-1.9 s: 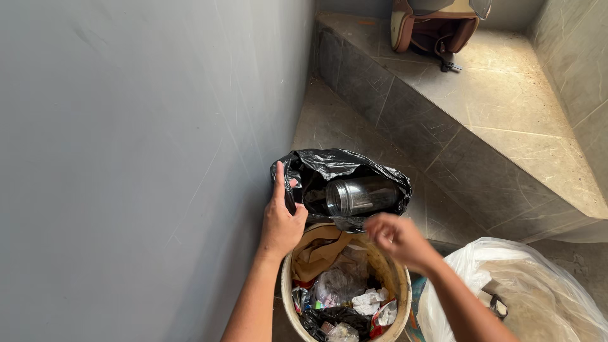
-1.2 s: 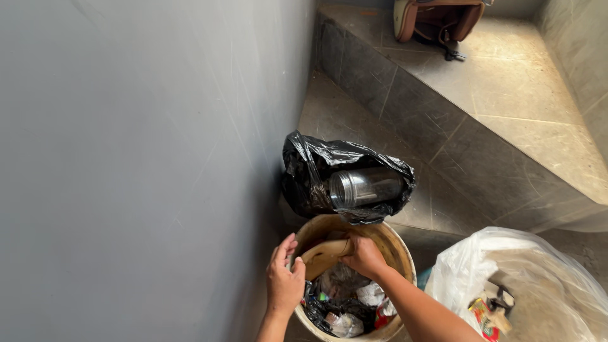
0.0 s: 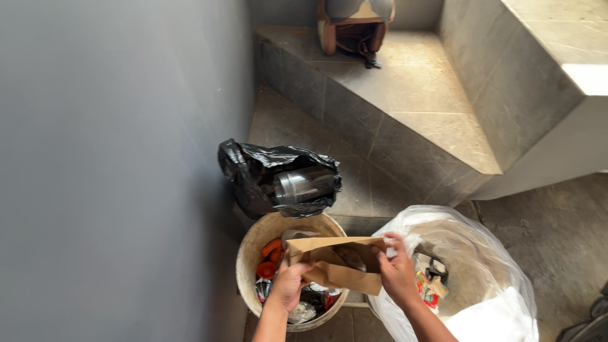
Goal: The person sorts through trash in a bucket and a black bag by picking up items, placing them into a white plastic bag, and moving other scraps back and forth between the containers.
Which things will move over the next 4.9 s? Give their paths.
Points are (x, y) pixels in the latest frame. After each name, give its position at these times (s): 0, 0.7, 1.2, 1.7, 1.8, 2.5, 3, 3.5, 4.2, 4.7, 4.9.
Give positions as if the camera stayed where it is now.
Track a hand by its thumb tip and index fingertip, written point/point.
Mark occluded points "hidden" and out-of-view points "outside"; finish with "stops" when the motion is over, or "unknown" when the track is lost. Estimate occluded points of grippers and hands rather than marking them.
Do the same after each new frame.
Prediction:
brown paper food wrapper: (336, 263) (431, 274) (429, 255) (437, 261) (446, 257) (473, 259) (443, 255) (445, 266) (477, 237) (495, 273) (503, 278)
small clear food packet: (351, 256) (447, 274) (507, 262) (558, 299) (558, 299) hidden hidden hidden hidden hidden hidden
crumpled beige food scrap: hidden hidden hidden hidden hidden (530, 271) (530, 271) (487, 269) (481, 270) (475, 282) (473, 287)
left hand: (310, 263)/(305, 243) (388, 291)/(382, 243) (400, 271)/(381, 247) (405, 273)/(381, 239) (418, 273)/(390, 240) (429, 247)/(420, 246) (382, 233)/(393, 244) (403, 246)/(403, 243) (458, 259)/(440, 225) (467, 307)/(472, 262) (465, 296)/(467, 259)
right hand: (372, 252)/(371, 238) (436, 277)/(444, 258) (493, 251)/(486, 255) (481, 266)/(487, 259) (472, 273)/(470, 267) (467, 278)/(460, 274) (473, 316)/(463, 312) (439, 292)/(448, 251) (450, 278)/(459, 255) (485, 272)/(478, 259) (493, 272)/(492, 251)

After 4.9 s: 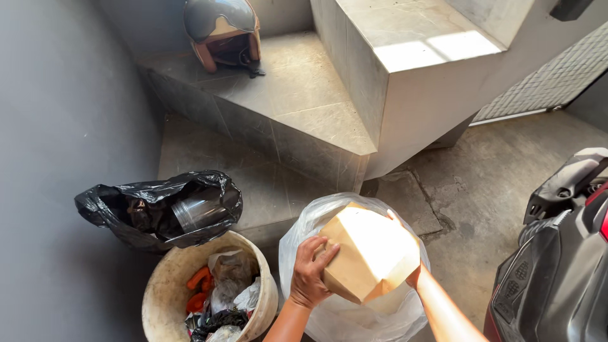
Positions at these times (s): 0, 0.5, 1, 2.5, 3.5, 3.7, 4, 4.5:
brown paper food wrapper: (369, 253) (332, 249) (341, 271) (225, 222) (153, 227) (156, 221) (171, 221) (189, 221)
large black plastic bag: (160, 207) (160, 207) (160, 207) (160, 207) (161, 198) (161, 192) stops
crumpled beige food scrap: (352, 267) (349, 281) hidden hidden hidden hidden hidden hidden
left hand: (348, 278)/(338, 244) (301, 241)/(309, 233) (307, 263)/(296, 237) (184, 248)/(192, 242) (120, 229)/(99, 208) (120, 236)/(120, 213) (117, 231)/(110, 210) (117, 224)/(113, 202)
right hand: (387, 244)/(389, 223) (377, 231)/(365, 217) (364, 245)/(354, 213) (234, 247)/(240, 234) (188, 228)/(163, 230) (180, 227)/(169, 225) (183, 232)/(183, 225) (202, 232)/(206, 230)

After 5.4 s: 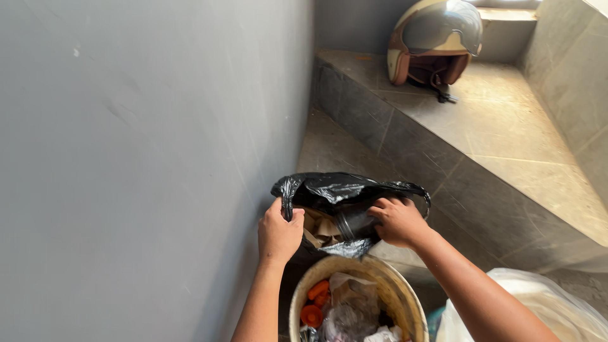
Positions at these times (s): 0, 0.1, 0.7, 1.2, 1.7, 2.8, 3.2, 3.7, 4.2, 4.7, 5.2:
large black plastic bag: (342, 201) (347, 200) (353, 203) (350, 211) stops
crumpled black plastic bag: outside outside outside outside outside (373, 322) outside outside outside outside outside
crumpled clear plastic scrap: outside outside outside outside hidden (393, 323) (464, 337) outside hidden hidden hidden
left hand: (297, 210)/(295, 207) (299, 206)/(298, 207) (301, 210)/(290, 199) (321, 333)/(317, 320) outside outside/(332, 308) outside/(408, 321) outside outside (480, 338)/(503, 337) outside/(521, 340)
right hand: (377, 229)/(365, 212) (387, 236)/(373, 213) (383, 243)/(378, 228) outside outside (382, 323)/(373, 298) outside/(446, 308) outside outside outside outside

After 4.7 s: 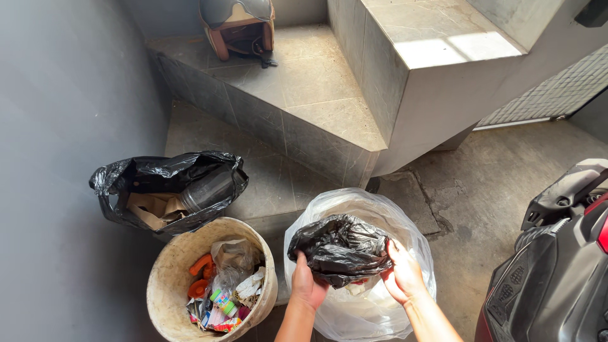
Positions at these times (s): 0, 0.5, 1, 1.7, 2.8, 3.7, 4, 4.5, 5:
crumpled black plastic bag: (340, 249) (357, 250) (341, 251) (349, 261) (359, 241) stops
white paper scraps: (250, 285) (250, 285) (250, 285) (250, 285) (262, 278) (253, 272) (264, 277) (254, 253) (238, 253)
left hand: (300, 248)/(321, 242) (321, 245)/(321, 238) (315, 286)/(303, 252) (301, 291)/(304, 267) (205, 298)/(210, 283) (190, 295)/(196, 283) (191, 295)/(196, 284) (197, 292)/(200, 278) (210, 266)/(219, 250)
right hand: (391, 243)/(381, 237) (380, 231)/(375, 230) (345, 279)/(333, 259) (345, 268)/(333, 269) (266, 275)/(254, 269) (250, 281)/(237, 267) (270, 283)/(255, 271) (250, 260)/(249, 253) (237, 265)/(232, 261)

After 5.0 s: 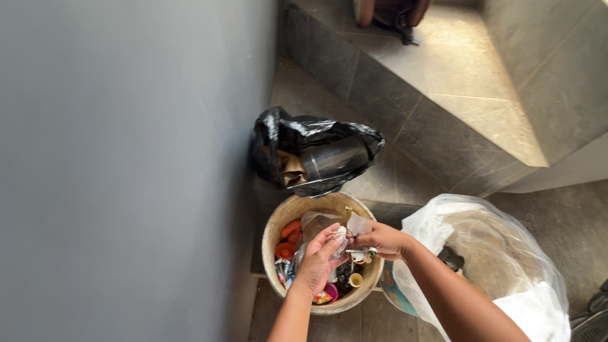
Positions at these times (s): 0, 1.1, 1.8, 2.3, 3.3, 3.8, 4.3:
white paper scraps: (353, 233) (460, 287) stops
clear plastic bag: (316, 231) (316, 231) (330, 237) (321, 231) stops
small translucent dark trash bag: (345, 276) (345, 276) (345, 276) (338, 270) (339, 267) (326, 252) (333, 253)
left hand: (337, 239)/(341, 225) (460, 273)/(460, 259) (313, 230)/(311, 223) (308, 239)/(304, 222) (298, 254)/(301, 243) (314, 258)/(310, 240) (319, 239)/(317, 237)
right hand: (352, 245)/(346, 239) (467, 279)/(469, 252) (408, 263)/(403, 252) (348, 267)/(345, 264) (348, 247)/(347, 244) (342, 232)/(338, 229) (336, 243)/(333, 234)

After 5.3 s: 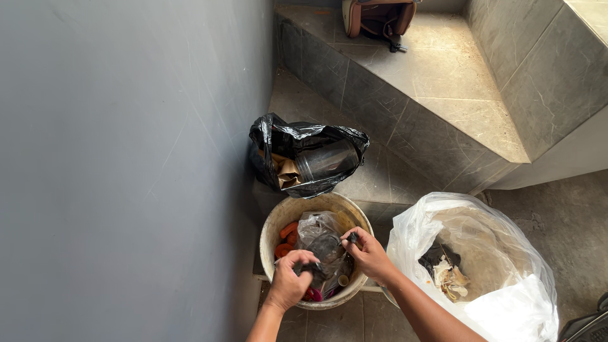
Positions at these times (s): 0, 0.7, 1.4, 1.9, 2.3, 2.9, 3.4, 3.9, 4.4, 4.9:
small translucent dark trash bag: (328, 256) (328, 267) (334, 267) (373, 251) (434, 256) (452, 265) (436, 257) (426, 267) (428, 267) (417, 269)
long pink and white wrapper: hidden hidden hidden hidden hidden (478, 275) (481, 250) (493, 259) (514, 211) (543, 204)
left hand: (307, 271)/(311, 268) (323, 305)/(318, 307) (314, 298)/(308, 263) (335, 232)/(345, 224) (388, 243)/(421, 235) (405, 243)/(436, 243) (387, 244)/(423, 238) (374, 250)/(408, 241) (378, 247)/(409, 241) (365, 253)/(393, 245)
right hand: (343, 242)/(343, 242) (358, 244)/(359, 233) (356, 247)/(347, 253) (382, 236)/(369, 230) (452, 266)/(439, 245) (478, 285)/(475, 263) (506, 270)/(498, 266) (515, 270)/(504, 261) (526, 217)/(514, 208) (583, 199)/(572, 188)

